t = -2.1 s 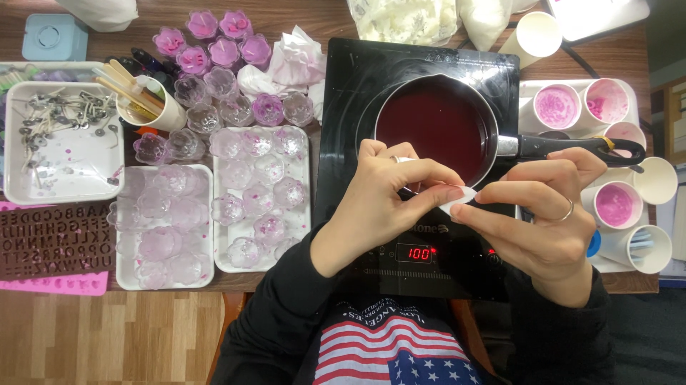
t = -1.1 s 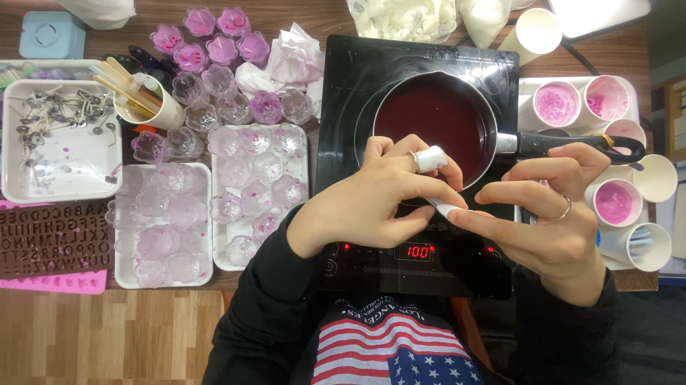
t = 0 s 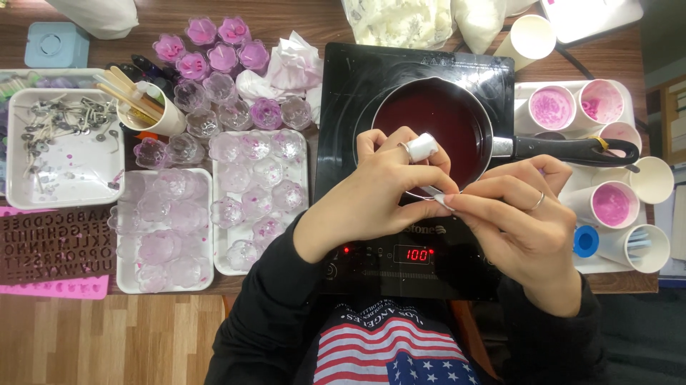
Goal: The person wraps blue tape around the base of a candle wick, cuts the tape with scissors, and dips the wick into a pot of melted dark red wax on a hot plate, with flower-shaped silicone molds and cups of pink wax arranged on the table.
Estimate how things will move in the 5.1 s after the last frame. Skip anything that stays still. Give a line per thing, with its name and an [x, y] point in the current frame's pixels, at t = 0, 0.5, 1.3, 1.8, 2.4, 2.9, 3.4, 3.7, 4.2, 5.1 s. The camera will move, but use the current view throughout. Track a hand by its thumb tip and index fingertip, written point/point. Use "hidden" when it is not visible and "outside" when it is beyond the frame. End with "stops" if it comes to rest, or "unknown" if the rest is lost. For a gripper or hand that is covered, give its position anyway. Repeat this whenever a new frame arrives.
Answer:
long metal spoon with white-taped handle: [433, 194] [439, 190] [458, 170] [469, 166] [487, 164] [455, 171] [479, 141] [488, 162] [466, 139] [442, 150]
left hand: [449, 219]/[446, 202] [452, 214]/[452, 197] [424, 202]/[424, 166] [396, 221]/[390, 213] [405, 210]/[399, 201] [405, 213]/[400, 204] [388, 199]/[380, 191] [381, 195]/[374, 187] stops
right hand: [447, 207]/[454, 200] [446, 218]/[461, 194] [478, 168]/[494, 166] [496, 177]/[504, 169] [511, 176]/[525, 145] [485, 179]/[481, 161] [496, 163]/[499, 149] [518, 165]/[526, 157] [483, 155]/[491, 141] [466, 156]/[463, 146]

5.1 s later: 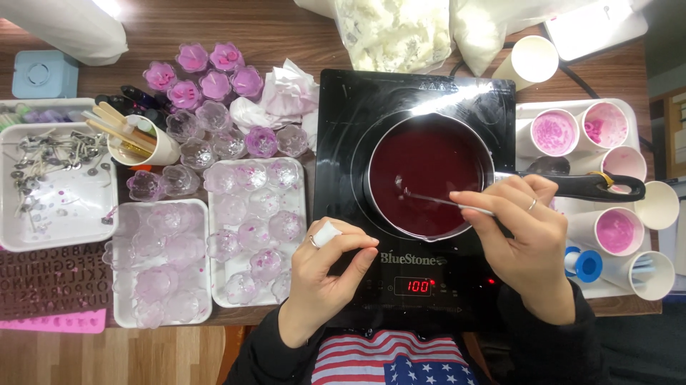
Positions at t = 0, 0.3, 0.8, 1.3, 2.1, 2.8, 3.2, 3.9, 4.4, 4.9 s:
long metal spoon with white-taped handle: [437, 200] [463, 178] [447, 224] [472, 187] [460, 182] [434, 210] [471, 207] [454, 183] [449, 217] [480, 208]
left hand: [377, 248]/[370, 241] [377, 250]/[371, 242] [377, 248]/[371, 240] [378, 250]/[370, 241] [379, 250]/[372, 241] [392, 261]/[383, 247] [387, 256]/[378, 245] [385, 257]/[377, 248] [385, 252]/[379, 242] [382, 249]/[376, 238]
right hand: [461, 206]/[459, 197] [476, 192]/[476, 185] [476, 223]/[477, 219] [487, 202]/[487, 199] [476, 202]/[477, 192] [459, 215]/[457, 209] [480, 225]/[485, 215] [461, 206]/[464, 198] [473, 210]/[473, 209] [481, 212]/[491, 217]

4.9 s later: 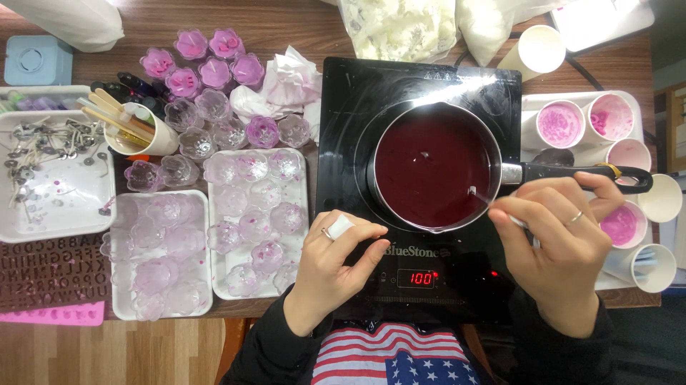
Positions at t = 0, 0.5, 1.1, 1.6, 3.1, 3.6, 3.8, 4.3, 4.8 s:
long metal spoon with white-taped handle: [487, 201] [438, 188] [471, 204] [490, 187] [470, 199] [486, 204] [485, 207] [488, 190] [483, 222]
right hand: [488, 205]/[498, 210] [448, 212]/[450, 202] [499, 196]/[496, 202] [582, 190]/[566, 190] [497, 203]/[498, 199] [513, 207]/[517, 211] [518, 198]/[513, 193] [512, 194]/[518, 202] [505, 214]/[509, 210]

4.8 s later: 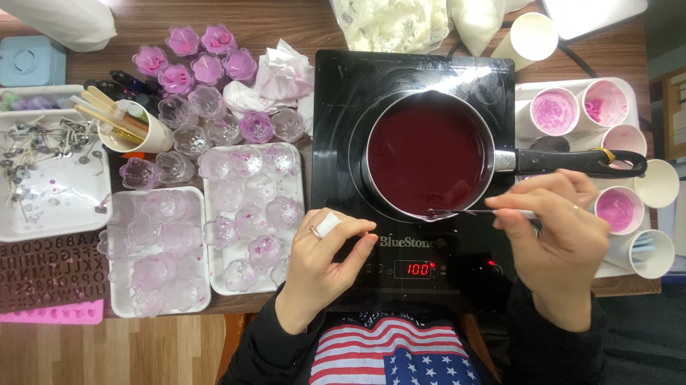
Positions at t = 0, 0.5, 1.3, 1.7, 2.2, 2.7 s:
long metal spoon with white-taped handle: [472, 212] [436, 179] [436, 198] [428, 205] stops
left hand: [376, 237]/[370, 226] [374, 236]/[368, 226] [369, 254]/[363, 237] [410, 257]/[405, 227] [400, 253]/[397, 228] [397, 251]/[393, 228]
right hand: [493, 203]/[497, 199] [450, 197]/[445, 190] [441, 216]/[441, 211] [429, 222]/[432, 216] [429, 223]/[436, 220] [428, 228]/[434, 224]

